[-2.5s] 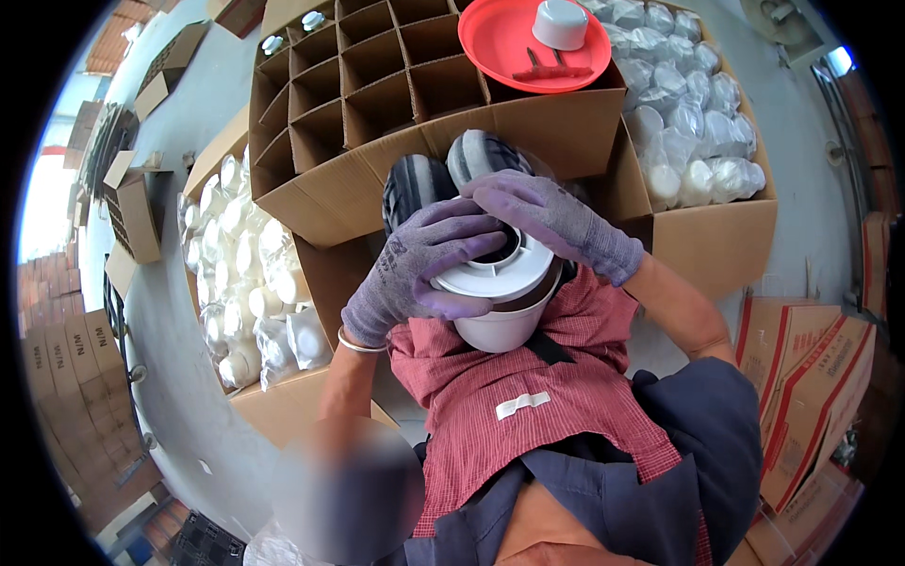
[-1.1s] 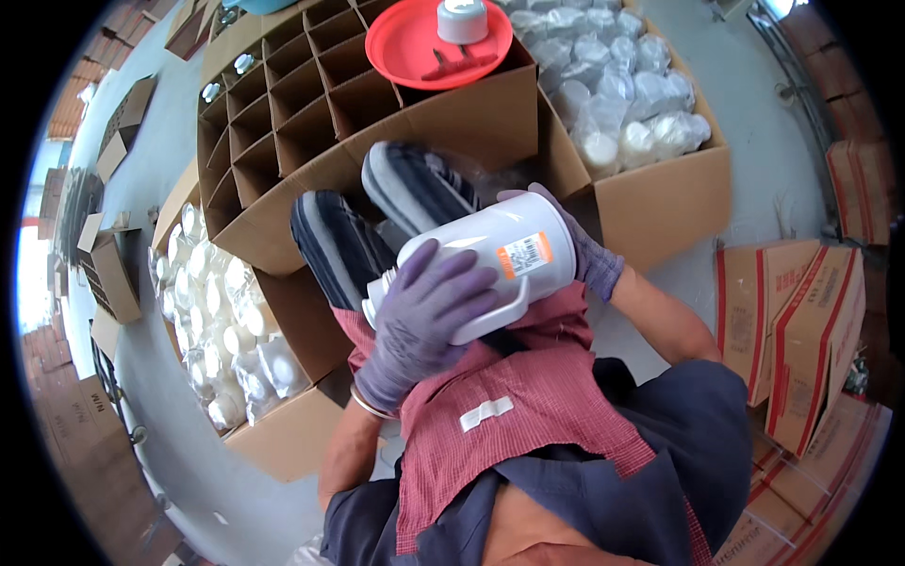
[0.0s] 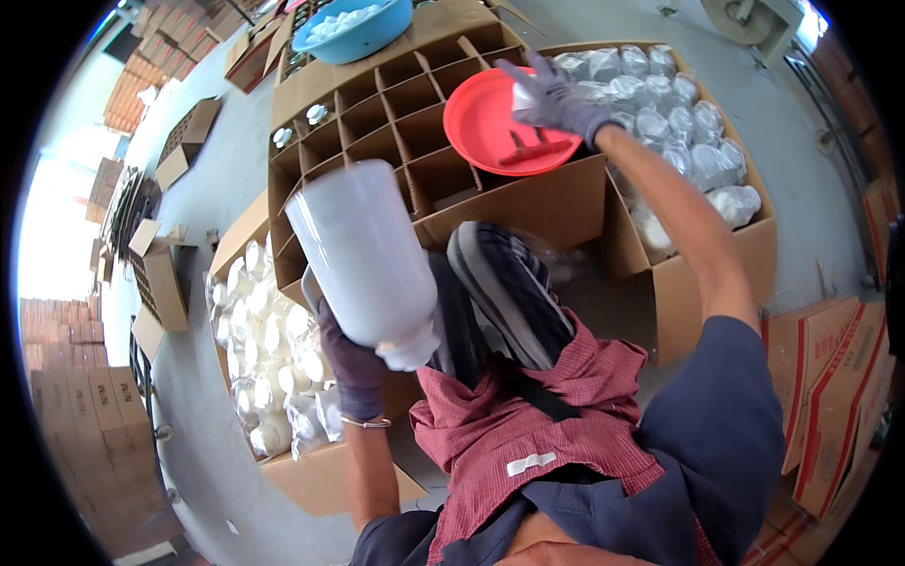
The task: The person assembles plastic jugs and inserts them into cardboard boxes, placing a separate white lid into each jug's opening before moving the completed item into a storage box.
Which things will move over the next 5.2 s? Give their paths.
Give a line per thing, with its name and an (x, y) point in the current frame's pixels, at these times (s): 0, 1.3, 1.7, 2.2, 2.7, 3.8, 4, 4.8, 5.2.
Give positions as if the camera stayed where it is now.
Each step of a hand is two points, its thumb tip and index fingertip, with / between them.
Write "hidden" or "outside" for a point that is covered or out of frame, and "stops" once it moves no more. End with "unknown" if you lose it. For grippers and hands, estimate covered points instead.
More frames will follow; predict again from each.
lavender-white plastic jug: (365, 262) (400, 339) (409, 328) (417, 328) (425, 322) (498, 381) (504, 374) (497, 377) (497, 377)
lavender-white round jug base: (337, 178) (404, 296) (420, 291) (450, 291) (477, 291) hidden hidden hidden hidden
lavender-white cup lid: (527, 96) hidden hidden hidden hidden (435, 321) (448, 309) (463, 309) (463, 309)
red two-pronged wrench: (534, 150) (515, 155) (473, 261) (483, 272) (480, 262) (533, 132) stops
clear plastic bag: hidden hidden hidden hidden hidden (658, 201) (684, 202) (408, 117) (401, 228)
left hand: (343, 298)/(341, 276) (341, 325)/(359, 318) (373, 317)/(379, 304) (397, 315)/(400, 293) (361, 296)/(370, 289) (469, 387)/(452, 355) (454, 386)/(442, 352) (419, 159)/(401, 143) (349, 257)/(360, 239)
right hand: (513, 118)/(496, 67) (530, 158)/(532, 142) (468, 251)/(460, 247) (503, 283)/(483, 284) (479, 282)/(479, 268) (660, 176)/(676, 182) (683, 165)/(691, 170) (373, 13)/(357, 37) (474, 227)/(457, 198)

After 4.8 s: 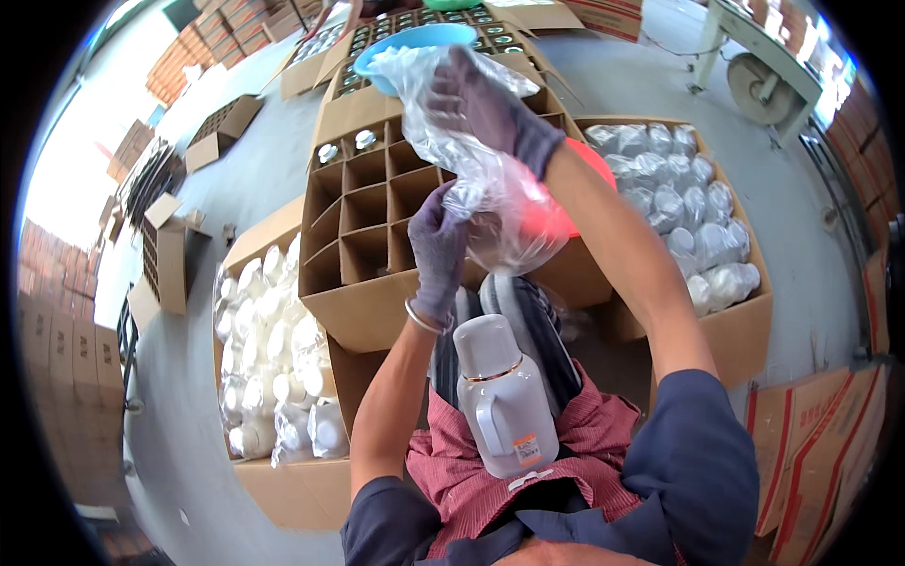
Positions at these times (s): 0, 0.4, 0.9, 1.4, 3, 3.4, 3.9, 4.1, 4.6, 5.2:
lavender-white plastic jug: (506, 413) (506, 413) (514, 420) (483, 429) (256, 436) stops
lavender-white cup lid: (485, 345) (485, 345) (505, 349) (438, 374) hidden hidden hidden hidden hidden hidden
clear plastic bag: (474, 163) (443, 262) (481, 401) (462, 429) (254, 437) stops
cream plastic jug: (321, 381) (321, 381) (321, 381) (321, 381) (321, 381) (343, 303) (506, 365) (504, 398) (518, 394) (500, 391)
cream cup lid: (312, 379) (312, 379) (312, 379) (312, 379) (312, 379) (455, 335) (563, 194) (553, 203) stops
cream round jug base: hidden hidden hidden hidden hidden (295, 274) (488, 298) (483, 349) (519, 353) (487, 345)
left hand: (474, 202)/(458, 185) (384, 279)/(396, 265) (476, 482)/(490, 471) (440, 440)/(435, 419) (329, 401)/(328, 398) (399, 373)/(387, 368) (475, 418)/(479, 401) (433, 368)/(445, 348) (415, 353)/(442, 337) (387, 343)/(422, 328)
right hand: (462, 60)/(436, 77) (505, 274)/(494, 245) (570, 428)/(571, 423) (574, 445)/(568, 442) (412, 383)/(400, 371) (448, 355)/(443, 303) (554, 205)/(569, 164) (508, 355)/(491, 318) (550, 338)/(541, 333) (546, 330)/(546, 296)

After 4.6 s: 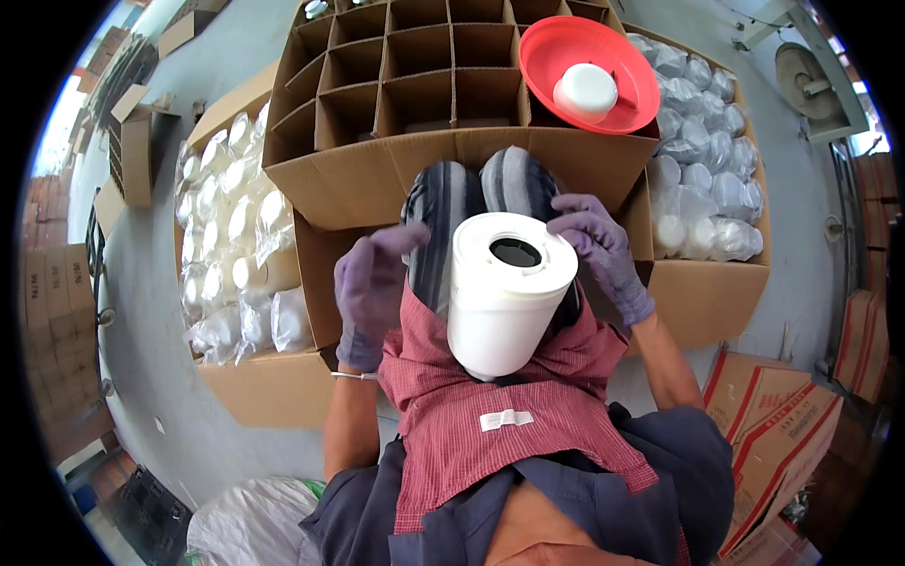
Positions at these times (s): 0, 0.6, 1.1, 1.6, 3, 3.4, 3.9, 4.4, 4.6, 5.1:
cream plastic jug: (506, 301) (487, 295) (487, 295) (487, 295) (487, 295) (487, 295) (439, 303) (459, 285) (466, 274) (475, 241)
cream round jug base: (515, 253) (481, 238) (457, 153) (472, 141) (488, 19) stops
silver glass liner with white stopper: outside outside outside outside (439, 47) (442, 194) (469, 223) (494, 249) (507, 227) hidden
left hand: (391, 242)/(427, 223) (357, 228)/(403, 210) (438, 196)/(446, 140) (483, 206)/(502, 171) (414, 107)/(328, 63) (430, 203)/(388, 121) (412, 337)/(402, 291) (439, 329)/(454, 297) (440, 314)/(458, 290) (473, 242)/(448, 216)
right hand: (557, 244)/(547, 236) (556, 234)/(560, 193) (473, 205)/(484, 102) (478, 162)/(455, 120) (525, 23)/(496, 33) (544, 210)/(531, 189) (532, 372)/(525, 256) (502, 346)/(528, 180) (507, 334)/(563, 150) (543, 299)/(547, 253)

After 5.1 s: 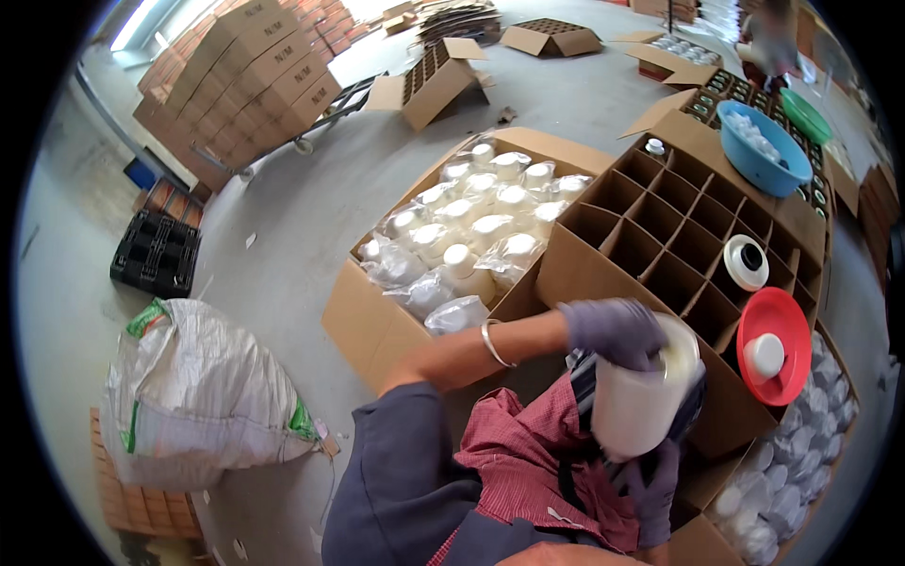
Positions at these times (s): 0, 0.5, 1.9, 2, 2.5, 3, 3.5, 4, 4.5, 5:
cream plastic jug: (641, 393) (599, 450) (615, 444) (615, 444) (615, 444) (615, 444) (615, 444) (615, 444) (615, 444) (606, 468)
cream round jug base: (747, 262) (747, 262) (709, 296) (724, 296) (767, 305) (719, 318) (699, 356) (706, 287) (631, 414) (616, 431)
left hand: (643, 392)/(639, 365) (625, 465)/(637, 445) (679, 260)/(724, 276) (701, 266)/(732, 270) (754, 374)/(773, 290) (705, 248)/(754, 291) (680, 392)/(729, 359) (727, 349)/(744, 303) (598, 442)/(654, 433) (602, 471)/(646, 436)
right hand: (639, 465)/(668, 438) (639, 450)/(652, 427) (710, 327)/(715, 274) (724, 330)/(736, 277) (764, 337)/(783, 306) (709, 345)/(746, 286) (711, 367)/(714, 326) (707, 328)/(743, 297) (704, 391)/(693, 384) (641, 406)/(630, 384)

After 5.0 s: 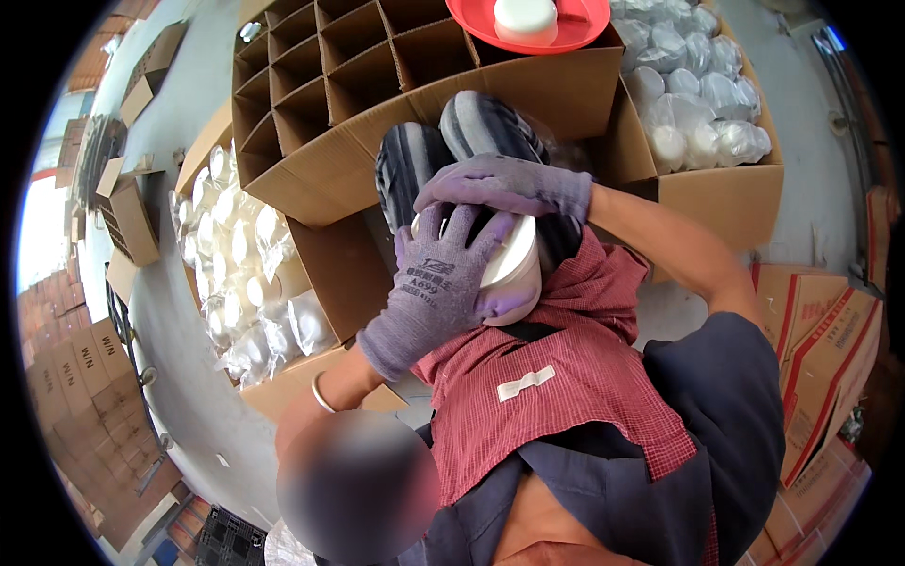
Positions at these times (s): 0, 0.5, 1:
cream plastic jug: (509, 287) (488, 285) (512, 298)
cream round jug base: (481, 241) (469, 248) (544, 264)
left hand: (511, 291)/(503, 219) (436, 240)/(448, 211) (442, 226)/(443, 198)
right hand: (460, 208)/(429, 204) (437, 220)/(428, 194) (521, 249)/(485, 217)

